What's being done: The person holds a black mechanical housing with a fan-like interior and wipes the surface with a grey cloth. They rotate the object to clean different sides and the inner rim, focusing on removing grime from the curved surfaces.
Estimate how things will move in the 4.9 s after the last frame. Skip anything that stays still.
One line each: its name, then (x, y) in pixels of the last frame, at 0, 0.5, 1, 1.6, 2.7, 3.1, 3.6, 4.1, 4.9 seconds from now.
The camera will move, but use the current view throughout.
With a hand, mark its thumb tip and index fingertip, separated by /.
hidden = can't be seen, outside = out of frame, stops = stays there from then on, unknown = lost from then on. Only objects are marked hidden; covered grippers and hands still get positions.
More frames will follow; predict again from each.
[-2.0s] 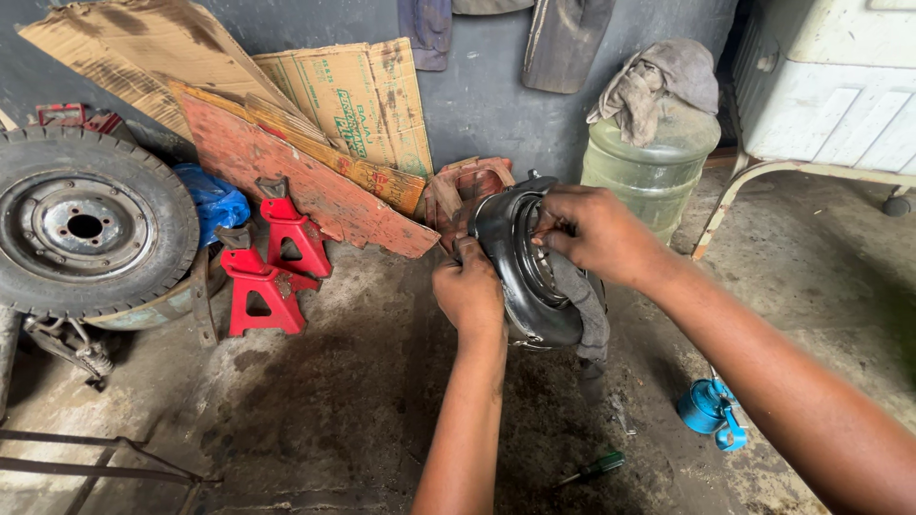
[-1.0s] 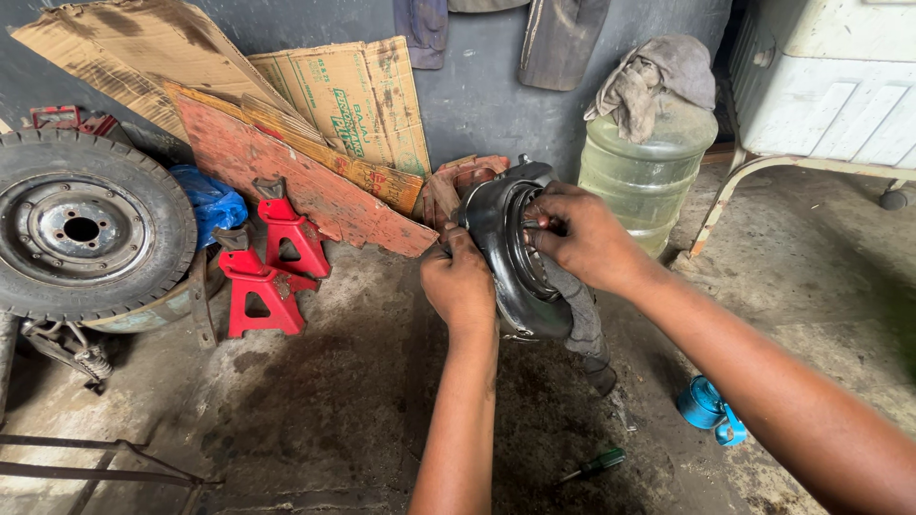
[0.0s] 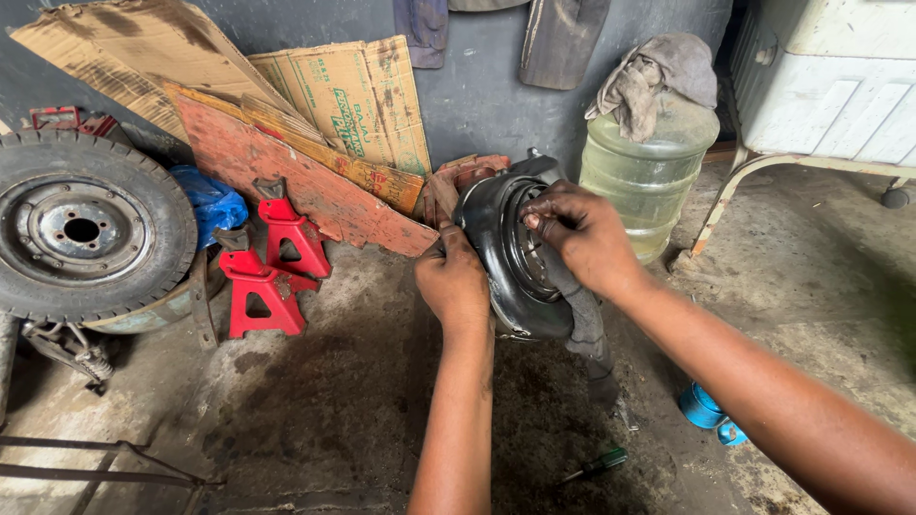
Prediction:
black fan housing: (512, 246) (501, 230) (498, 216) (484, 199) (505, 197) (480, 177) (489, 195) (488, 207) (479, 211)
grey wiping cloth: (584, 318) (550, 319) (534, 310) (524, 311) (535, 332) (515, 315) (528, 328) (534, 329) (535, 312)
left hand: (447, 221)/(479, 257) (437, 210)/(465, 253) (444, 202)/(458, 237) (388, 202)/(410, 256) (422, 207)/(454, 260) (424, 209)/(449, 225) (437, 214)/(469, 242) (432, 215)/(459, 243) (405, 227)/(438, 231)
right hand: (529, 223)/(524, 213) (539, 257)/(518, 240) (545, 256)/(535, 241) (536, 262)/(532, 239) (537, 239)/(530, 227) (526, 249)/(519, 239) (520, 254)/(515, 243) (522, 257)/(517, 241) (518, 245)/(514, 232)

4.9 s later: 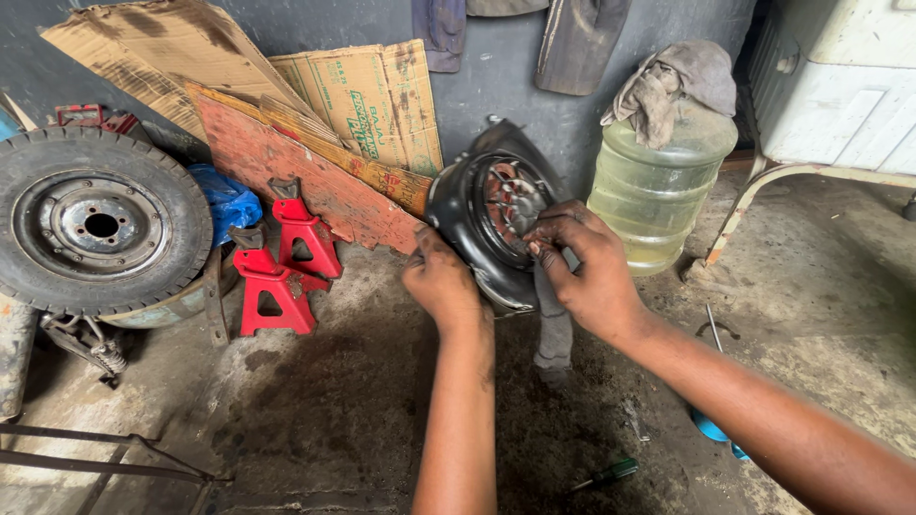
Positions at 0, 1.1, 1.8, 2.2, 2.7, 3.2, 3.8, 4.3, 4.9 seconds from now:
black fan housing: (497, 215) (511, 217) (483, 212) (503, 218) (498, 225) (491, 220) (472, 222) (493, 219) (486, 222)
grey wiping cloth: (552, 318) (560, 339) (556, 305) (571, 347) (553, 345) (558, 336) (558, 296) (559, 340) (564, 359)
left hand: (422, 230)/(455, 234) (446, 218)/(482, 254) (395, 230)/(430, 233) (422, 225)/(459, 230) (414, 224)/(446, 229) (416, 220)/(448, 259) (403, 223)/(435, 256) (422, 214)/(457, 257) (419, 217)/(452, 256)
right hand: (537, 249)/(533, 236) (549, 263)/(548, 238) (545, 241)/(544, 226) (554, 259)/(546, 238) (546, 267)/(546, 246) (554, 257)/(553, 242) (568, 218)/(559, 217) (532, 280)/(517, 260) (553, 286)/(517, 264)

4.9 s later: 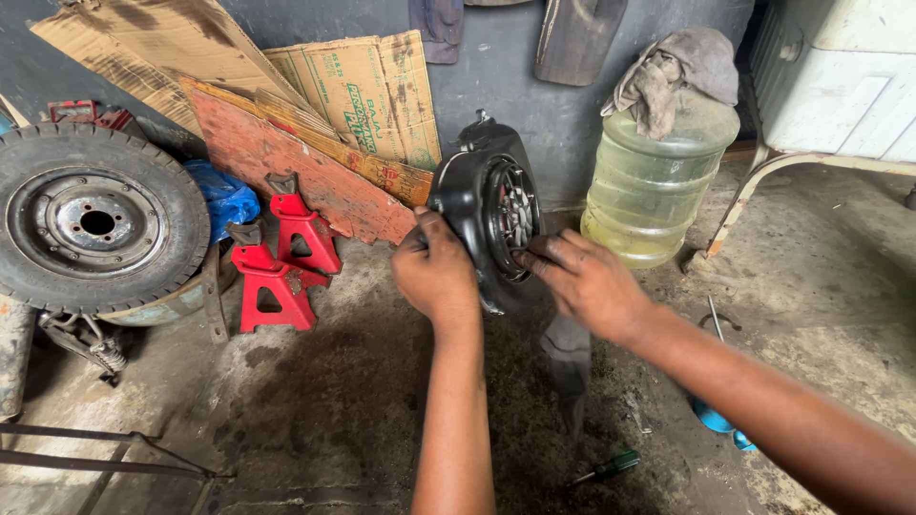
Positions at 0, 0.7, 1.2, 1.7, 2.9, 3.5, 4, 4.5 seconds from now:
black fan housing: (490, 212) (489, 194) (511, 206) (506, 214) (520, 200) (492, 206) (483, 219) (511, 167)
grey wiping cloth: (568, 351) (558, 319) (561, 327) (563, 338) (582, 333) (552, 316) (599, 288) (618, 278)
left hand: (421, 207)/(455, 246) (410, 201)/(448, 248) (432, 197)/(460, 250) (438, 201)/(467, 244) (439, 207)/(473, 258) (416, 203)/(452, 204) (413, 210)/(440, 214) (380, 230)/(398, 211)
right hand: (557, 277)/(521, 254) (544, 246)/(536, 237) (573, 273)/(543, 254) (565, 284)/(539, 261) (578, 251)/(562, 235) (575, 214)/(565, 210) (583, 218)/(574, 206) (614, 169)/(615, 158)

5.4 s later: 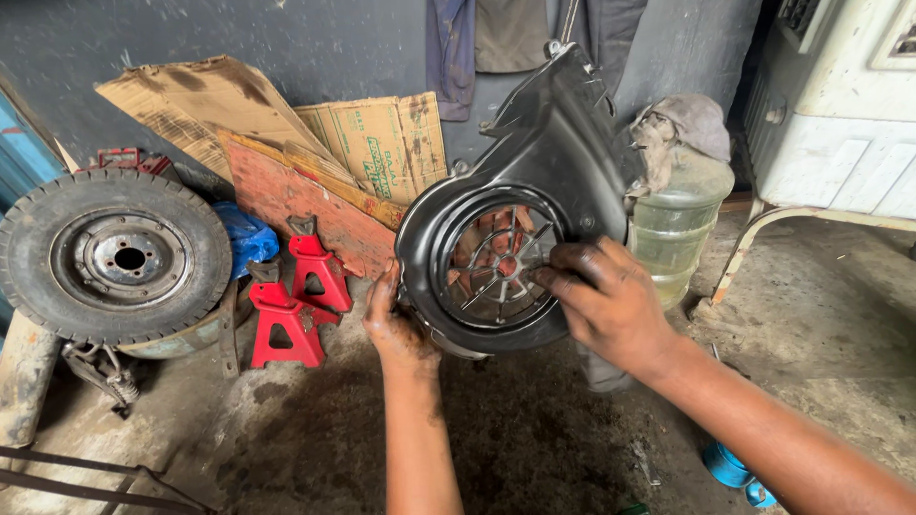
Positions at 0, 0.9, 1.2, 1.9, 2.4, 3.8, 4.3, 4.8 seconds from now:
black fan housing: (515, 226) (514, 237) (510, 242) (526, 250) (517, 247) (516, 280) (500, 321) (512, 385)
grey wiping cloth: (604, 366) (597, 365) (548, 364) (564, 347) (575, 358) (593, 375) (520, 386) (535, 456)
left hand: (386, 274)/(398, 263) (434, 248)/(451, 290) (446, 244)/(460, 291) (475, 241)/(487, 287) (466, 248)/(488, 291) (454, 286)/(465, 322) (462, 310)/(464, 337) (493, 361)/(483, 379)
right hand: (555, 290)/(541, 277) (567, 278)/(564, 268) (569, 281)/(562, 266) (570, 293)/(566, 280) (565, 280)/(563, 272) (574, 307)/(563, 293) (520, 350)/(515, 347) (523, 417)/(522, 414)

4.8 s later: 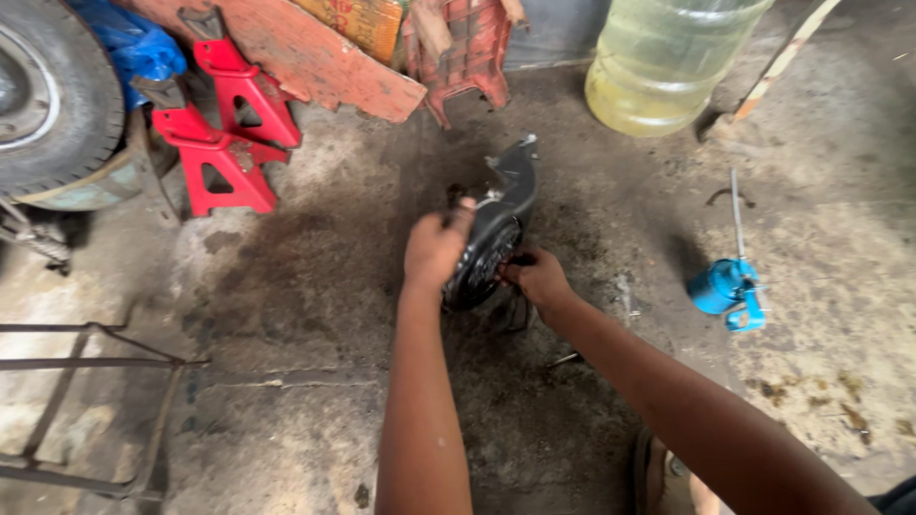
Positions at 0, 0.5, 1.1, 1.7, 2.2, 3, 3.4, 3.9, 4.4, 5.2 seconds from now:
black fan housing: (490, 233) (482, 246) (470, 238) (467, 240) (458, 241) (457, 242) (451, 239) stops
grey wiping cloth: (515, 308) (505, 329) (509, 326) (510, 322) (499, 329) stops
left hand: (465, 206)/(454, 228) (466, 237)/(460, 233) (448, 231)/(435, 207) (453, 210)/(441, 241) (443, 211)/(438, 235) (439, 215)/(438, 239) (425, 209)/(424, 222) (426, 213)/(426, 230) (433, 215)/(436, 237) (422, 218)/(425, 237)
right hand: (503, 267)/(502, 264) (486, 291)/(488, 280) (491, 282)/(491, 272) (510, 277)/(509, 270) (486, 283)/(487, 281) (483, 300)/(471, 285) (485, 286)/(483, 275) (479, 280)/(479, 272) (477, 282)/(478, 279) (486, 287)/(484, 287)

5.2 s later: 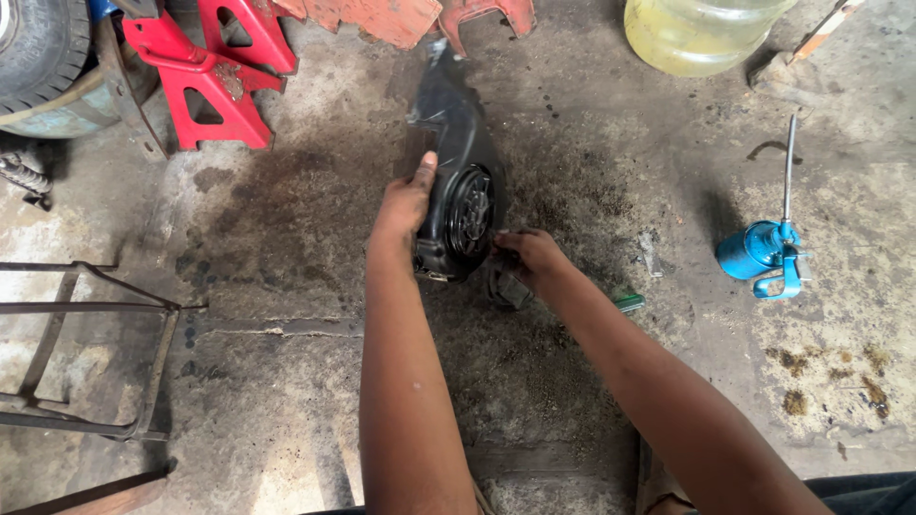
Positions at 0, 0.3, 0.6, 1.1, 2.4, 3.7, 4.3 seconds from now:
black fan housing: (458, 186) (459, 183) (468, 189) (463, 188) (441, 195) (446, 194) (450, 192)
left hand: (432, 153)/(432, 175) (433, 154)/(433, 180) (448, 163)/(447, 186) (437, 162)/(439, 184) (393, 166)/(367, 178) (411, 154)/(421, 171) (417, 156)/(428, 171)
right hand: (500, 235)/(496, 235) (500, 238)/(498, 236) (484, 242)/(483, 245) (482, 242)/(483, 256) (482, 232)/(481, 225) (505, 238)/(491, 222) (493, 236)/(490, 233)

